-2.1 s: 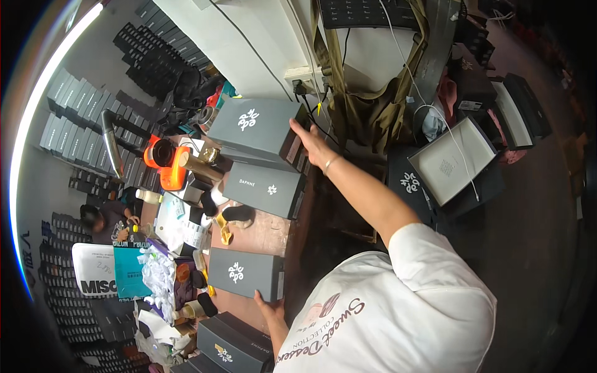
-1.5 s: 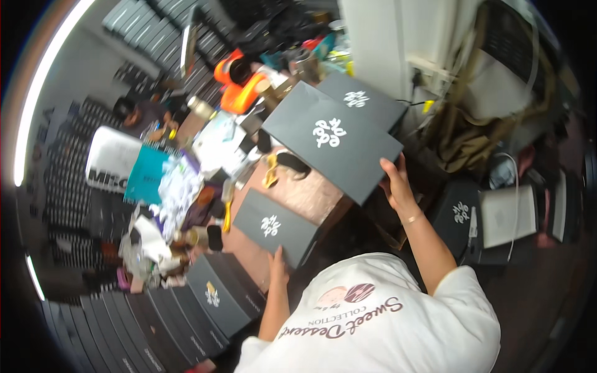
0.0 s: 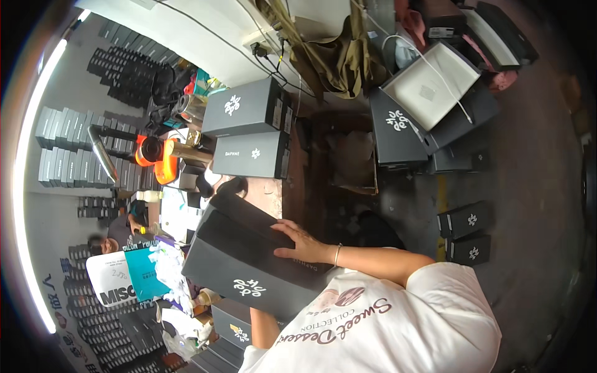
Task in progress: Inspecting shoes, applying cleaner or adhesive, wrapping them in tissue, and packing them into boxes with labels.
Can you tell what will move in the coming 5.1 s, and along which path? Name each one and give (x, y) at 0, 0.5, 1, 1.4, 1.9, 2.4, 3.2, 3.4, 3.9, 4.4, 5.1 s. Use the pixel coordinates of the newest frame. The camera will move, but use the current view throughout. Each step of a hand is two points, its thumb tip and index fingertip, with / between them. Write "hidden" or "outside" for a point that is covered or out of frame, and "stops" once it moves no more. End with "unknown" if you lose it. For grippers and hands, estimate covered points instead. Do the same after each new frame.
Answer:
gray shoebox with white logo: (250, 270) (300, 286) (416, 278) (515, 299) (508, 309) (489, 276) (516, 280) stops
gray shoebox with white logo: (244, 211) (318, 214) (415, 231) (464, 238) (461, 290) hidden hidden hidden hidden hidden hidden
left hand: (234, 264)/(250, 251) (273, 247)/(293, 235) (359, 235)/(372, 229) (449, 255)/(443, 247) (450, 297)/(451, 291) (441, 271)/(438, 267) (427, 227)/(428, 224) (405, 227)/(407, 225) (405, 241)/(405, 239) (436, 262)/(434, 256) (344, 318)/(338, 315)
right hand: (276, 253)/(273, 226) (329, 250)/(333, 231) (425, 250)/(400, 247) (470, 297)/(456, 289) (442, 326)/(437, 318) (446, 279)/(442, 278) (453, 304)/(450, 302) (472, 287)/(470, 285) (478, 280)/(475, 278) (483, 282)/(481, 280) (431, 259)/(430, 258)

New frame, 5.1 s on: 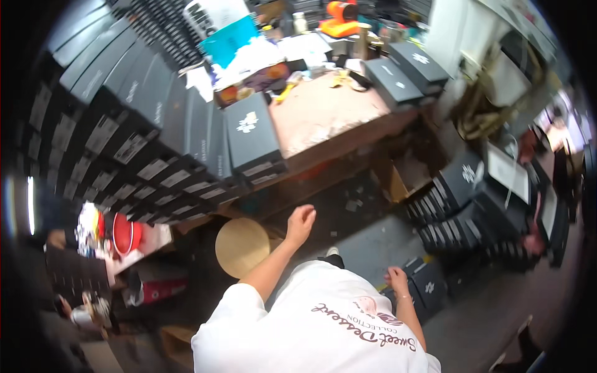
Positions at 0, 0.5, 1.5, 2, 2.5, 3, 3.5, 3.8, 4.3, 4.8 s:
gray shoebox lid with white logo: (250, 129) (248, 131) (320, 111) (322, 114) (305, 113) (306, 75) (310, 53) (309, 57) (296, 70) (305, 111)
gray shoebox base with white interior: (258, 164) (252, 143) (320, 110) (320, 108) (308, 104) (302, 58) stops
small tan sticker: (252, 117) (252, 117) (323, 101) (324, 106) (304, 102) (306, 61) (312, 40) (311, 42) (298, 48) (302, 90)
left hand: (311, 213)/(309, 208) (229, 179)/(230, 177) (316, 134)/(303, 134) (312, 131)/(306, 135) (291, 121)/(293, 129) (296, 76)/(293, 77) (310, 53)/(303, 56) (311, 57)/(305, 58) (297, 71)/(290, 72) (294, 108)/(290, 127)
right hand: (387, 270)/(385, 270) (271, 146)/(280, 136) (326, 108)/(323, 100) (329, 106)/(330, 96) (316, 109)/(317, 108) (321, 67)/(318, 72) (319, 47)/(318, 45) (315, 53)/(316, 52) (332, 56)/(331, 56) (343, 92)/(344, 95)

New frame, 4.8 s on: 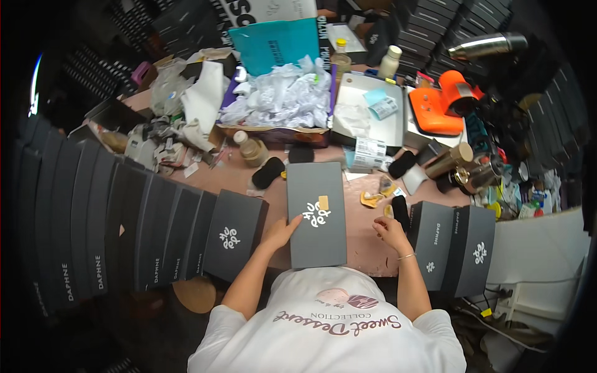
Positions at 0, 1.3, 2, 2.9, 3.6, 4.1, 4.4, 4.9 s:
gray shoebox lid with white logo: (316, 214) (330, 221) (323, 218) stops
gray shoebox base with white interior: (316, 219) (329, 224) stops
small whitish wiping cloth: hidden hidden (295, 191) (291, 210) (254, 136) (307, 135) (276, 131) (275, 144)
small clear bottle with white cap: (248, 146) (248, 146) (248, 146) (248, 146) (246, 147) (277, 127) (255, 142) (246, 145)
black oblong sponge brush: (268, 173) (276, 177) (277, 183) stops
left hand: (300, 216)/(288, 222) (254, 182)/(256, 178) (275, 189)/(282, 184) (277, 213)/(284, 209) unknown
right hand: (373, 223)/(374, 220) (349, 232)/(354, 221) (303, 214)/(303, 190) (281, 210)/(278, 202) (250, 147)/(240, 135) (304, 119)/(312, 113) (266, 136)/(266, 120) (279, 143)/(280, 140)

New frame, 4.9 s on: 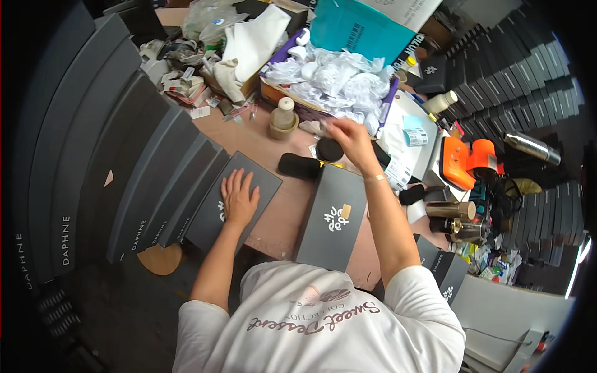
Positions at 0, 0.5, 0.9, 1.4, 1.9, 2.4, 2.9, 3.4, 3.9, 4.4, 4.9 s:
small whitish wiping cloth: (314, 127) (343, 215) (346, 208) (341, 219) (341, 205) (252, 134) (246, 135) stops
left hand: (256, 189)/(250, 173) (251, 188)/(245, 173) (252, 190)/(246, 174) (252, 190)/(246, 174) (253, 191)/(247, 175) (256, 193)/(250, 176) (290, 209)/(289, 199) (338, 216)/(336, 208) (337, 214)/(335, 206) stops
right hand: (330, 132)/(328, 128) (349, 226)/(350, 219) (350, 215)/(347, 211) (344, 224)/(342, 217) (347, 214)/(344, 208) (263, 143)/(257, 137) (336, 235)/(337, 232) (325, 244)/(326, 242) stops

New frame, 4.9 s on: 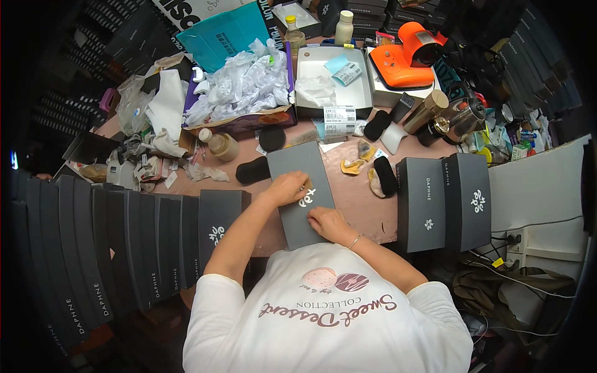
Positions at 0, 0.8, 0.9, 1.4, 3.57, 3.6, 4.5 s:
gray shoebox base with white interior: (303, 199) (303, 199) (303, 200) (304, 199) (315, 193) stops
small tan sticker: (307, 186) hidden hidden hidden (368, 252) (370, 256) hidden
left hand: (306, 190)/(303, 183) (303, 188)/(303, 184) (301, 187)/(303, 184) (305, 191)/(307, 186) (360, 232)/(360, 233) (360, 231)/(360, 232) (290, 215)/(282, 205)
right hand: (311, 220)/(312, 217) (311, 220)/(312, 217) (311, 220)/(312, 217) (311, 219)/(312, 217) (373, 252)/(369, 251) (376, 255)/(371, 254) (369, 262)/(369, 267)

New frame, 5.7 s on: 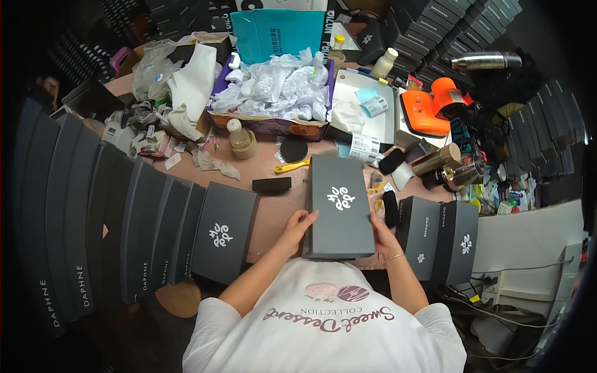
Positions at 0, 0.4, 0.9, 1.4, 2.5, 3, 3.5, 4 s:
gray shoebox lid with white logo: (340, 205) (241, 184) (224, 215) stops
gray shoebox base with white interior: (325, 211) (325, 211) (332, 212) (337, 210) stops
white tissue sheet: hidden (331, 212) (327, 206) (324, 208) (226, 215) stops
cream flat shoe: hidden (323, 203) (323, 203) (323, 203) (333, 223) (327, 226) (367, 233) (373, 229)
cream flat shoe: hidden (365, 202) (365, 202) (365, 202) (365, 202) (365, 202) (337, 198) (328, 238)
left hand: (314, 213)/(311, 215) (245, 243)/(236, 231) (309, 232)/(299, 214) (309, 232)/(302, 222) (319, 202)/(343, 210) (311, 208)/(335, 221) (322, 206)/(316, 198) (299, 206)/(310, 209)
right hand: (371, 212)/(360, 215) (353, 219)/(359, 204) (331, 234)/(332, 206) (328, 242)/(333, 232) (338, 242)/(345, 232) (320, 210)/(331, 183) (364, 224)/(367, 199) (331, 229)/(334, 223)

